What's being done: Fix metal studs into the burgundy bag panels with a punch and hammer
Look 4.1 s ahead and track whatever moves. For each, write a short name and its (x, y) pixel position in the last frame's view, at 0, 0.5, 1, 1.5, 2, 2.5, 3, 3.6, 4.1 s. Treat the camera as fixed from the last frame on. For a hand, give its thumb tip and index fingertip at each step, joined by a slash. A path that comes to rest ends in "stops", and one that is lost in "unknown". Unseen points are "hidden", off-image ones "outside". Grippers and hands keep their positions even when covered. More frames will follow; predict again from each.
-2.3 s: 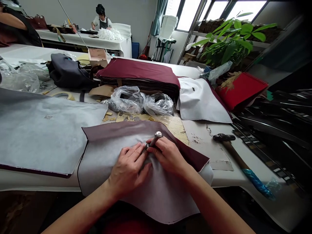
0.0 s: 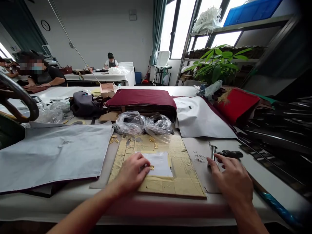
burgundy panel with grey backing: (141, 98) (138, 95) (135, 90) (139, 157) (140, 189) (152, 196) (150, 183) stops
left hand: (150, 165)/(151, 166) (148, 168)/(150, 165) (148, 167)/(149, 163) (146, 145)/(125, 99) (125, 156)/(124, 160) (134, 184)/(142, 178) (147, 167)/(146, 158) (148, 168)/(147, 158) (146, 167)/(148, 155)
right hand: (208, 155)/(210, 153) (145, 103)/(146, 102) (151, 84)/(152, 86) (145, 60)/(151, 66) (169, 163)/(169, 153) (178, 177)/(171, 179) (155, 162)/(166, 158) stops

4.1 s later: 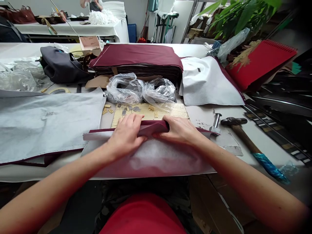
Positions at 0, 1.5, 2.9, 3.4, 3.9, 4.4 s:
steel bolt-shaped punch: (215, 125) (246, 115) hidden hidden (215, 123) (214, 125)
burgundy panel with grey backing: (150, 150) (152, 151) (137, 133) outside stops
left hand: (146, 137)/(148, 125) (150, 151)/(152, 141) (53, 75)/(49, 78) (105, 110)/(109, 107) (111, 113)/(112, 114) (106, 120)/(109, 120)
right hand: (154, 133)/(166, 128) (243, 114)/(234, 115) unknown

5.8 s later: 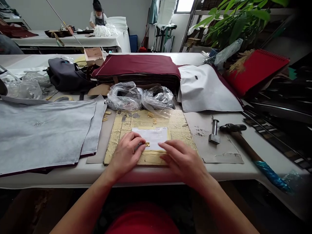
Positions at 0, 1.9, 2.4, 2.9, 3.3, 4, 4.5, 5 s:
burgundy panel with grey backing: (138, 66) (135, 62) (136, 59) outside hidden (144, 179) (150, 169) (151, 166)
right hand: (164, 154)/(159, 145) (145, 72)/(147, 72) (145, 67)/(148, 68) unknown

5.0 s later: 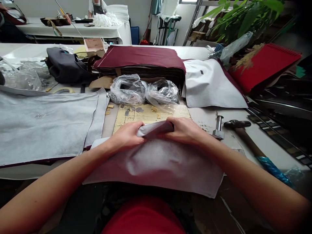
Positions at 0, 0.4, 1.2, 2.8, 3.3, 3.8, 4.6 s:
burgundy panel with grey backing: (155, 159) (154, 157) (156, 156) (161, 156) outside outside outside
gold studded logo piece: hidden hidden hidden hidden hidden (110, 107) (152, 139)
left hand: (145, 139)/(145, 134) (145, 138)/(145, 131) (153, 153)/(156, 140) (131, 122)/(135, 122) (53, 78)/(56, 78) (109, 112)/(111, 115) (150, 139)/(150, 140)
right hand: (159, 135)/(170, 130) (156, 135)/(167, 129) (207, 124)/(223, 127) unknown

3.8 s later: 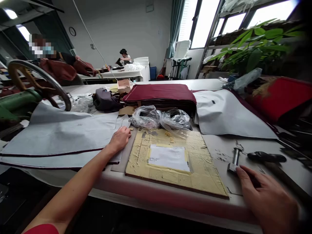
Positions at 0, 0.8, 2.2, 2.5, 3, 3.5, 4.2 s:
burgundy panel with grey backing: (160, 93) (160, 93) hidden (160, 201) (164, 191) (161, 184) (164, 184)
gold studded logo piece: (131, 129) (165, 162) hidden hidden hidden hidden hidden
left hand: (129, 133)/(130, 136) (163, 161)/(162, 162) (171, 154)/(172, 122) (146, 146)/(151, 125) (149, 166)/(156, 160) (154, 163)/(159, 158) (161, 162)/(160, 155)
right hand: (239, 169)/(239, 166) (189, 123)/(186, 120) (158, 47)/(165, 54) (164, 131)/(165, 129) (192, 161)/(187, 161) (183, 159)/(181, 156) (169, 157)/(176, 150)

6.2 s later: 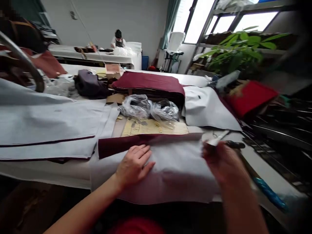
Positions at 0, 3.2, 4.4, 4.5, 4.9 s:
steel bolt-shaped punch: (216, 140) (216, 148) stops
burgundy panel with grey backing: (154, 168) (41, 131) (26, 130) (25, 130) (31, 130)
bunch of gold studs: hidden hidden (117, 115) (117, 115) (125, 113)
left hand: (153, 162)/(154, 152) (90, 152)/(94, 144) (77, 136)/(79, 138) (78, 136)/(80, 138) (91, 145)/(91, 140)
right hand: (221, 140)/(202, 144) (168, 139)/(164, 135) (115, 121)/(116, 117) (114, 121)/(115, 117) (126, 114)/(126, 115)

